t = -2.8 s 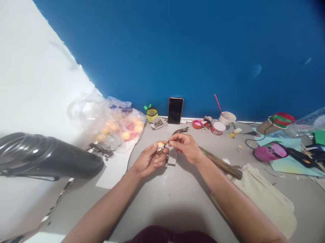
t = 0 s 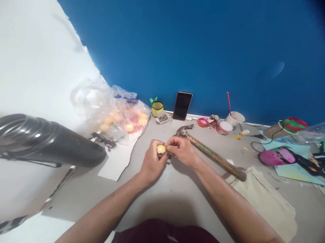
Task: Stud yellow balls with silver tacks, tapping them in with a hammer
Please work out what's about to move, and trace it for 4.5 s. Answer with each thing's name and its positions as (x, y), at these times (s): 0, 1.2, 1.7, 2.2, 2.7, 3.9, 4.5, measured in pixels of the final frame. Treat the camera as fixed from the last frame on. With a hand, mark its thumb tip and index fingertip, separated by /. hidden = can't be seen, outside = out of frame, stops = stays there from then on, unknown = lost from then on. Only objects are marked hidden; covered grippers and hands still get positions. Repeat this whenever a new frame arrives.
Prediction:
yellow ball studded with silver tacks: (161, 150) (160, 149) (160, 151) (160, 148) (156, 140) (154, 144) (156, 142)
claw hammer with wooden handle: (208, 151) (208, 151) (208, 151) (208, 151) (208, 150) (194, 142) (208, 146)
left hand: (167, 153)/(162, 149) (166, 153)/(162, 148) (163, 156)/(162, 149) (169, 156)/(164, 148) (164, 146)/(160, 137) (161, 150)/(161, 146) (164, 149)/(162, 141)
right hand: (165, 149)/(167, 150) (164, 150)/(166, 151) (163, 153)/(167, 152) (168, 144)/(172, 148) (189, 142)/(193, 139) (180, 139)/(177, 141) (191, 138)/(187, 133)

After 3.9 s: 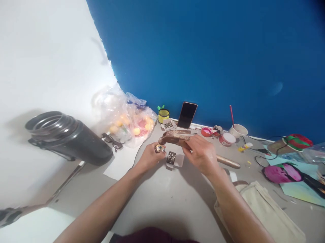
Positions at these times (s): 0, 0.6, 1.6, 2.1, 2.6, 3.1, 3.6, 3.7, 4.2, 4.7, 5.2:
yellow ball studded with silver tacks: (159, 148) (162, 146) (161, 145) (162, 145) (161, 145) (160, 145) (161, 146) (160, 146) (163, 149) (163, 153) (164, 157)
claw hammer with wooden handle: (198, 148) (210, 155) (209, 159) stops
left hand: (165, 155)/(165, 151) (169, 153)/(166, 146) (167, 149)/(164, 143) (167, 151)/(165, 144) (165, 151)/(164, 142) (165, 151)/(164, 142) (167, 152)/(166, 142) (166, 153)/(166, 143) (168, 154)/(168, 146) (169, 159)/(165, 157) (168, 162)/(164, 161)
right hand: (184, 145)/(182, 147) (194, 146)/(191, 141) (171, 161)/(171, 162) (174, 160)/(171, 161) (173, 160)/(171, 162) (174, 159)/(172, 161) (172, 155)/(170, 156) (171, 153)/(170, 154) (169, 152)/(171, 153) (167, 157)/(169, 155) (169, 160)/(169, 159)

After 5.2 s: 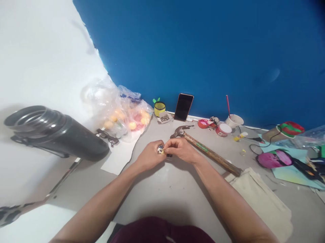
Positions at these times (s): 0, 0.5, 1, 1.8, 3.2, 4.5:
yellow ball studded with silver tacks: (160, 149) (159, 147) (159, 144) (156, 141) (159, 142) (159, 137)
claw hammer with wooden handle: (205, 150) (205, 150) (205, 150) (192, 135) (203, 135) (203, 148)
left hand: (165, 155)/(161, 154) (164, 153)/(160, 152) (166, 150)/(161, 146) (165, 146)/(163, 144) (167, 149)/(165, 140) (159, 138)/(159, 133)
right hand: (165, 152)/(165, 152) (165, 150)/(164, 151) (171, 140)/(170, 142) (177, 135)/(176, 128) (185, 131)/(185, 126) (171, 153)/(170, 155)

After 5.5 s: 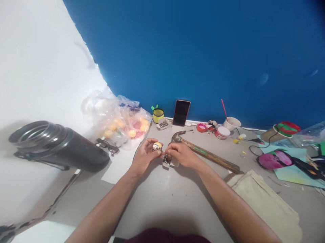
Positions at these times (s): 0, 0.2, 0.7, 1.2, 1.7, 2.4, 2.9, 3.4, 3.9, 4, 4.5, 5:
yellow ball studded with silver tacks: (157, 146) (157, 149) (157, 154) (158, 154) (159, 155) (158, 155) (159, 155) (159, 156) (160, 156) (161, 155) (157, 150) (156, 146)
claw hammer with wooden handle: (203, 153) (203, 153) (203, 153) (203, 153) (203, 153) (203, 153) (203, 153) (203, 153) (203, 153) (203, 153) (204, 150) (193, 141)
left hand: (162, 150)/(157, 143) (163, 154)/(160, 146) (163, 158)/(162, 154) (165, 157)/(162, 155) (166, 158)/(162, 155) (166, 156)/(161, 156) (163, 157)/(160, 157) (165, 159)/(163, 156) (168, 163)/(166, 155) (168, 160)/(167, 154) (163, 155)/(161, 145) (161, 151)/(160, 144)
right hand: (168, 151)/(167, 155) (166, 151)/(166, 150) (163, 154)/(163, 153) (161, 156)/(163, 155) (161, 157)/(162, 156) (161, 158)/(163, 158) (161, 158)/(163, 158) (164, 154)/(165, 155) (168, 145)/(171, 149) (175, 141)/(178, 144) (188, 144)/(189, 143) (181, 141)/(177, 136)

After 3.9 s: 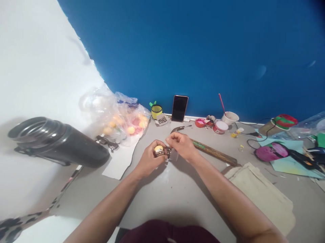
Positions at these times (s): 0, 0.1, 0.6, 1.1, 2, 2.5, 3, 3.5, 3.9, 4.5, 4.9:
yellow ball studded with silver tacks: (158, 150) (159, 149) (155, 145) (154, 141) (156, 144) (154, 140) stops
claw hammer with wooden handle: (202, 147) (202, 147) (202, 144) (190, 135) (195, 139) (201, 137) (203, 147) (203, 151) stops
left hand: (167, 157)/(164, 150) (166, 154)/(165, 148) (161, 149)/(159, 140) (159, 146)/(158, 140) (160, 149)/(159, 141) (159, 146)/(157, 136) (159, 145)/(154, 137) (159, 146)/(155, 138) stops
right hand: (166, 140)/(170, 143) (173, 136)/(176, 138) (186, 139)/(187, 138) (179, 135)/(175, 131) (178, 138)/(173, 130) (184, 133)/(183, 129) (181, 140)/(182, 140) (167, 154)/(168, 155) (165, 154)/(166, 155) (167, 152)/(167, 154) (163, 151)/(164, 153)

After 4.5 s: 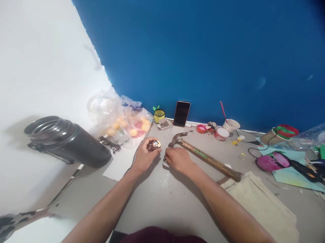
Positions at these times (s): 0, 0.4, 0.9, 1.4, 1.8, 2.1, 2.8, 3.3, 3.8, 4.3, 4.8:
yellow ball studded with silver tacks: (156, 144) (156, 143) (159, 148) (159, 152) (159, 152) (159, 152) (159, 152) (159, 152) (157, 147) (155, 148) (153, 146)
claw hammer with wooden handle: (204, 155) (204, 155) (204, 155) (204, 155) (204, 155) (204, 155) (204, 155) (204, 155) (204, 153) (190, 146) (192, 143)
left hand: (161, 149)/(157, 141) (162, 149)/(158, 140) (164, 153)/(165, 144) (163, 157)/(162, 152) (163, 157)/(161, 153) (163, 156)/(160, 153) (164, 155)/(161, 153) (164, 155)/(162, 151) (164, 152)/(162, 146) (162, 151)/(161, 147) (159, 150)/(159, 143)
right hand: (168, 156)/(168, 158) (164, 154)/(165, 156) (166, 149)/(166, 148) (162, 154)/(163, 153) (162, 156)/(164, 154) (162, 156)/(164, 154) (163, 154)/(164, 156) (164, 152)/(164, 154) (184, 146)/(186, 144) (174, 142)/(173, 142) (175, 141)/(174, 139)

